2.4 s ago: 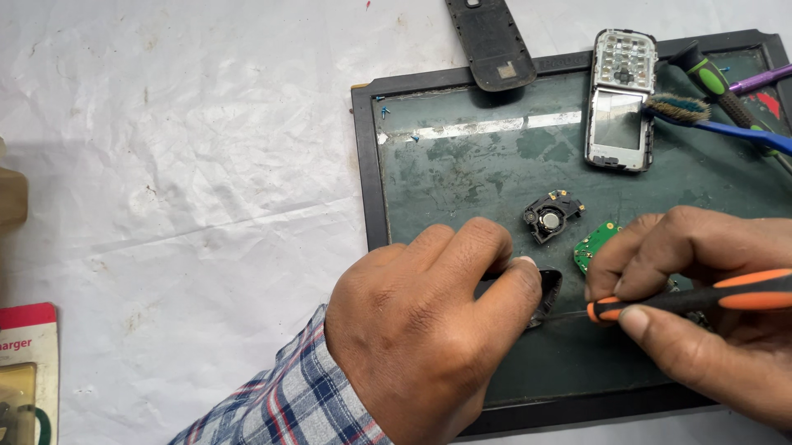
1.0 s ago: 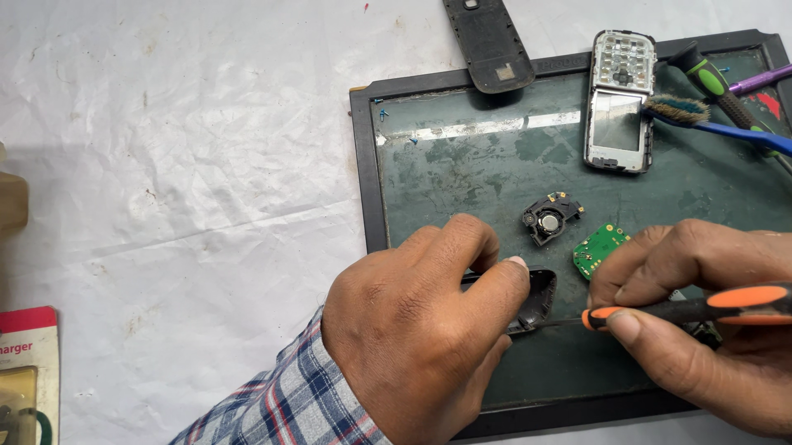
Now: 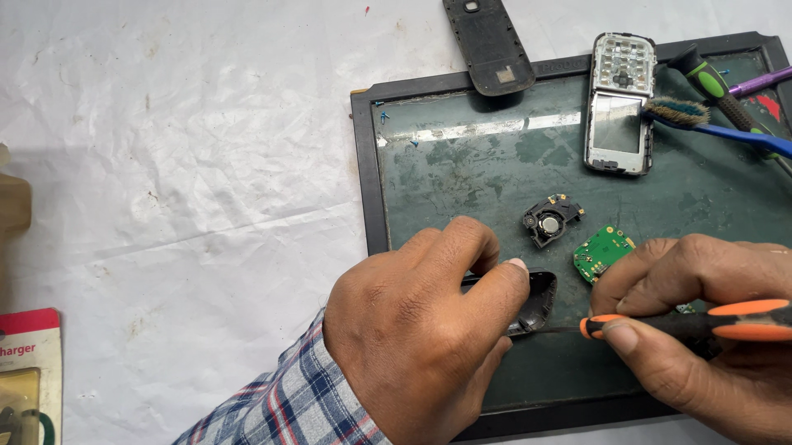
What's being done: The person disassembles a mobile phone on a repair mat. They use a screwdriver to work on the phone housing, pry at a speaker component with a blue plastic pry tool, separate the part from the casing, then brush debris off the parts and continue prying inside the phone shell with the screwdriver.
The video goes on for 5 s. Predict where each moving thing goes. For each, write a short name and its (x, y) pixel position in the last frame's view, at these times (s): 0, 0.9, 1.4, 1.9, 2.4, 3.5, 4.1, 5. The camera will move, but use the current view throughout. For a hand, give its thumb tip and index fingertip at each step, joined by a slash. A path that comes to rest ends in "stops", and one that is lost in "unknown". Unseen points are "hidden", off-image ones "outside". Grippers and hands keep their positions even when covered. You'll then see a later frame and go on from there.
orange and black screwdriver: (687, 324) (681, 321) (682, 323) (724, 275) (728, 255) (688, 318) (718, 281) (763, 224)
black phone housing with metal plate: (493, 305) (491, 304) (492, 303) (466, 240) (461, 236) (354, 220) (335, 256) (470, 257)
left hand: (494, 355)/(507, 300) (491, 357)/(509, 290) (489, 357)/(510, 290) (480, 253)/(491, 212) (440, 288)/(488, 224) (316, 185)/(321, 142) (358, 269)/(334, 210) (473, 310)/(468, 208)
right hand: (617, 330)/(631, 316) (609, 329)/(625, 314) (606, 331)/(622, 310) (662, 274)/(674, 249) (661, 249)/(651, 258) (643, 301)/(611, 268) (555, 350)/(547, 336) (663, 213)/(667, 181)

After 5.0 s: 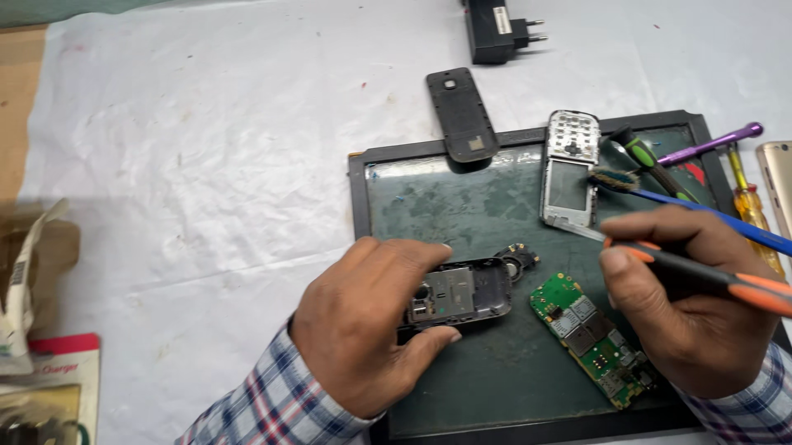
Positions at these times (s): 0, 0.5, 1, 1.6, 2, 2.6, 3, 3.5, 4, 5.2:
orange and black screwdriver: (693, 271) (631, 327) (619, 385) (621, 385) (613, 386) (598, 378) (591, 371) (592, 375) (611, 374) (627, 342)
black phone housing with metal plate: (445, 294) (457, 306) (455, 326) (459, 326) (456, 326) (453, 327) (449, 326) (449, 326) (456, 325) (467, 325)
small black speaker module: (515, 261) (491, 254) stops
left hand: (448, 340)/(443, 254) (470, 354)/(456, 266) (456, 371)/(459, 295) (457, 372)/(457, 296) (455, 369)/(458, 296) (454, 369)/(454, 297) (453, 369)/(453, 294) (452, 369)/(452, 294) (454, 369)/(455, 294) (460, 362)/(458, 303)
right hand: (613, 257)/(618, 229) (558, 332)/(555, 301) (553, 370)/(554, 349) (556, 375)/(555, 357) (549, 372)/(546, 353) (528, 363)/(527, 338) (521, 354)/(519, 323) (518, 359)/(519, 332) (532, 349)/(536, 330) (547, 342)/(546, 312)

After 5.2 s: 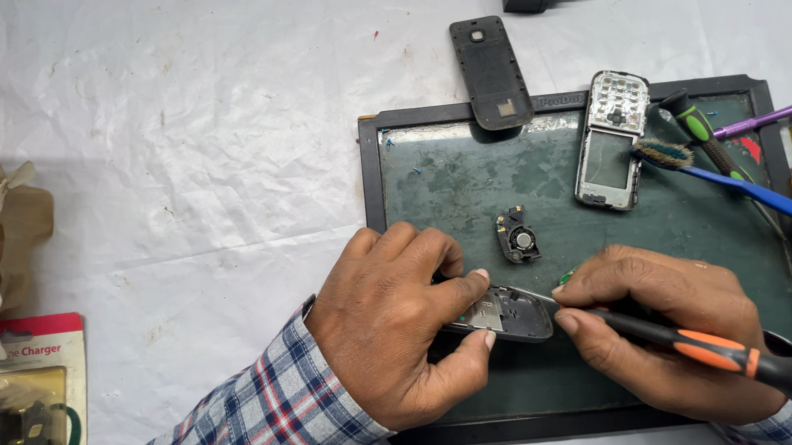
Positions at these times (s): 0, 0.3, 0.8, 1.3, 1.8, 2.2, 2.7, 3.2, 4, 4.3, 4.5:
orange and black screwdriver: (656, 333) (657, 331) (647, 371) (654, 360) (654, 363) (660, 367) (649, 367) (699, 346) (674, 346) (669, 350) (677, 346)
left hand: (478, 351)/(476, 287) (479, 358)/(476, 292) (489, 355)/(482, 291) (490, 359)/(482, 292) (490, 361)/(483, 291) (489, 358)/(482, 292) (490, 358)/(484, 288) (481, 362)/(480, 288) (486, 362)/(484, 288) stops
right hand: (567, 328)/(567, 297) (573, 328)/(564, 302) (563, 337)/(565, 310) (567, 341)/(568, 313) (570, 337)/(571, 311) (568, 338)/(573, 313) (564, 336)/(572, 315) (606, 309)/(613, 297) (585, 322)/(591, 306) (579, 323)/(587, 310) (585, 317)/(591, 303)

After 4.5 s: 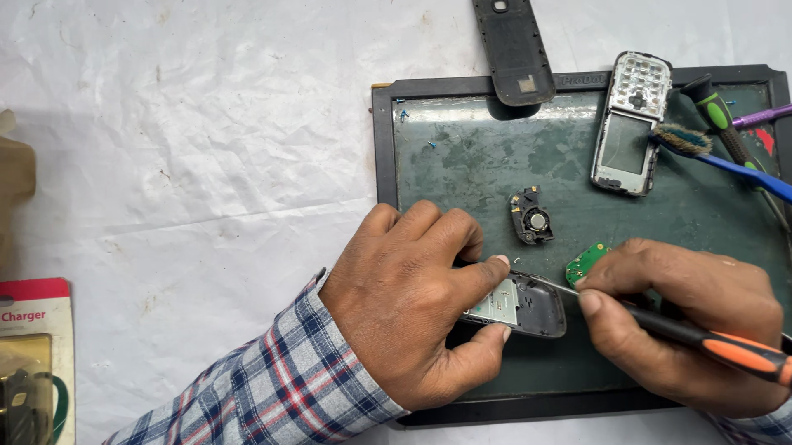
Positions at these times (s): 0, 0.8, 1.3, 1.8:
right hand: (588, 301)/(594, 288) (583, 310)/(590, 292) (603, 308)/(609, 295) (602, 310)/(604, 296)

